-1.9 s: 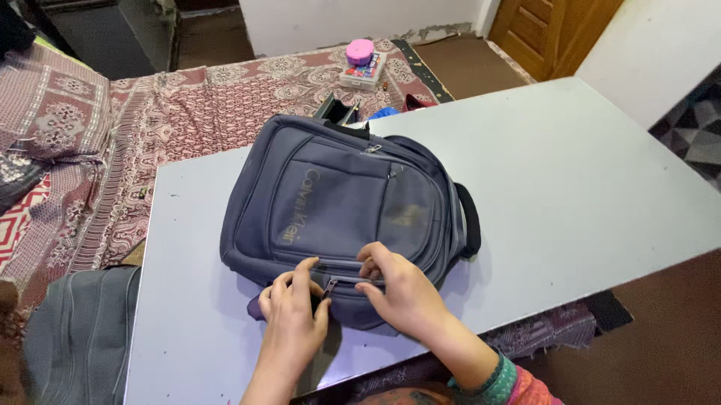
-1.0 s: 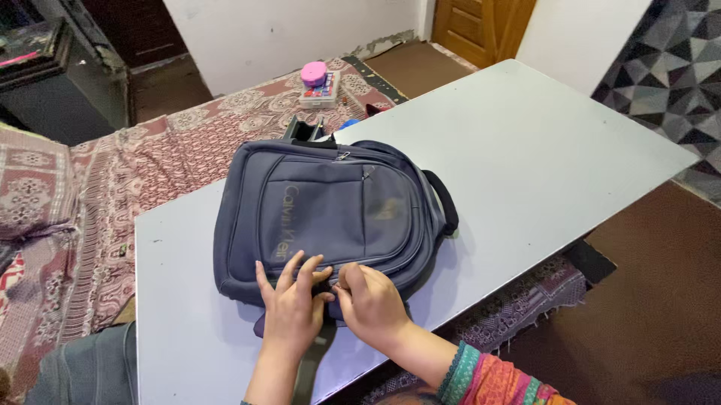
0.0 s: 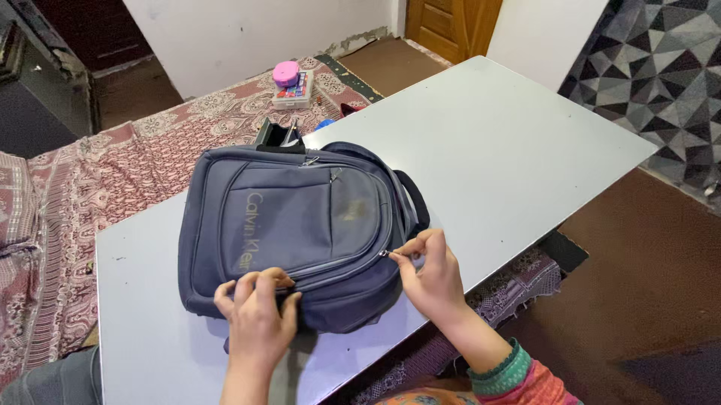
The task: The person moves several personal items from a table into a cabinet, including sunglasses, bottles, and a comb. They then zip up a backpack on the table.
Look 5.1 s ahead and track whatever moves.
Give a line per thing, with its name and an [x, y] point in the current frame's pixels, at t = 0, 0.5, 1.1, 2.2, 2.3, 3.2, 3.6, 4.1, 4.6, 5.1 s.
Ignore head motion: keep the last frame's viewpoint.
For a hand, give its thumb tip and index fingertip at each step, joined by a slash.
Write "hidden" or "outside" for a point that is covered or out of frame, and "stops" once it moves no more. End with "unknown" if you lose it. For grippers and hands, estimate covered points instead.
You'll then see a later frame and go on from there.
grey-blue Calvin Klein backpack: [296, 234] [311, 226] [291, 227] [282, 249] [282, 251] [269, 246] [269, 241] [292, 211] [342, 167] [378, 166]
left hand: [296, 293]/[280, 274] [382, 254]/[371, 237] [294, 312]/[273, 299] [334, 271]/[323, 265] [336, 272]/[325, 268] [319, 267]/[277, 254] [311, 264]/[274, 250] [297, 243]/[257, 239] [332, 197]/[305, 182] [413, 182]/[412, 161]
right hand: [395, 252]/[418, 243] [404, 243]/[429, 231] [375, 192]/[393, 178] [324, 181]/[335, 158] [312, 173]/[321, 151] [331, 197]/[330, 170] [340, 191]/[346, 167] [377, 182]/[388, 162] [411, 204]/[430, 187] [465, 206]/[486, 191]

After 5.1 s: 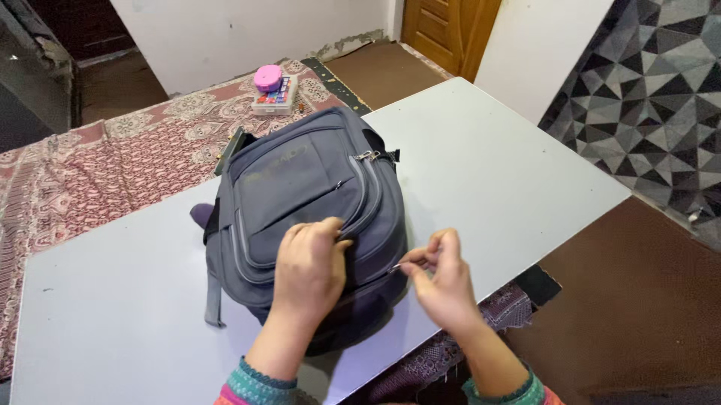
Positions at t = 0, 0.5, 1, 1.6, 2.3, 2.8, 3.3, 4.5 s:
grey-blue Calvin Klein backpack: [306, 219] [340, 213] [354, 206] [386, 197] [401, 181] [404, 171] [415, 173] [412, 166]
left hand: [343, 241]/[337, 222] [405, 264]/[401, 223] [419, 224]/[417, 213] [444, 201]/[443, 181] [426, 247]/[429, 216] [435, 212]/[443, 203] [451, 216]/[462, 211] [522, 192]/[524, 150]
right hand: [409, 263]/[432, 249] [471, 231]/[497, 226] [477, 234]/[508, 233] [482, 258]/[514, 262] [512, 225]/[542, 228] [527, 212]/[560, 215] [550, 215]/[584, 221] [483, 257]/[508, 263]

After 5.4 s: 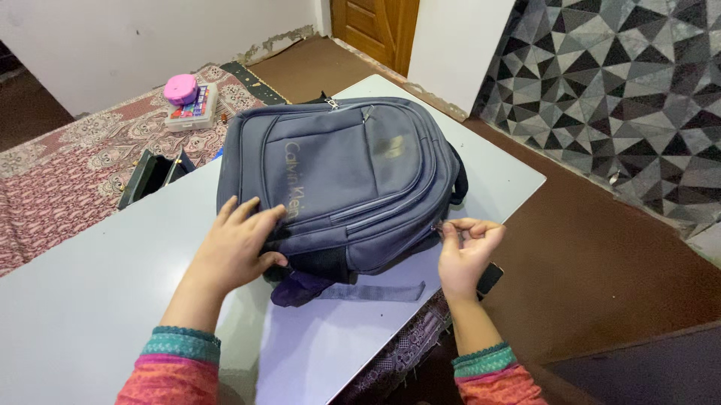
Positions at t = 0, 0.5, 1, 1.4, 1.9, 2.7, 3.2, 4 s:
grey-blue Calvin Klein backpack: [340, 186] [324, 192] [160, 309] [89, 363] [95, 339] [99, 319] [92, 311] [184, 302]
left hand: [284, 260]/[280, 209] [264, 256]/[272, 248] [166, 404]/[166, 373] [255, 281]/[267, 254] [267, 256]/[286, 202] [256, 243]/[288, 225] [234, 220]/[267, 204] [19, 305]/[4, 301]
right hand: [447, 225]/[474, 227] [417, 218]/[440, 217] [306, 247]/[318, 230] [284, 253]/[296, 234] [294, 253]/[316, 240] [291, 272]/[305, 263] [277, 314]/[292, 303] [289, 255]/[320, 216]

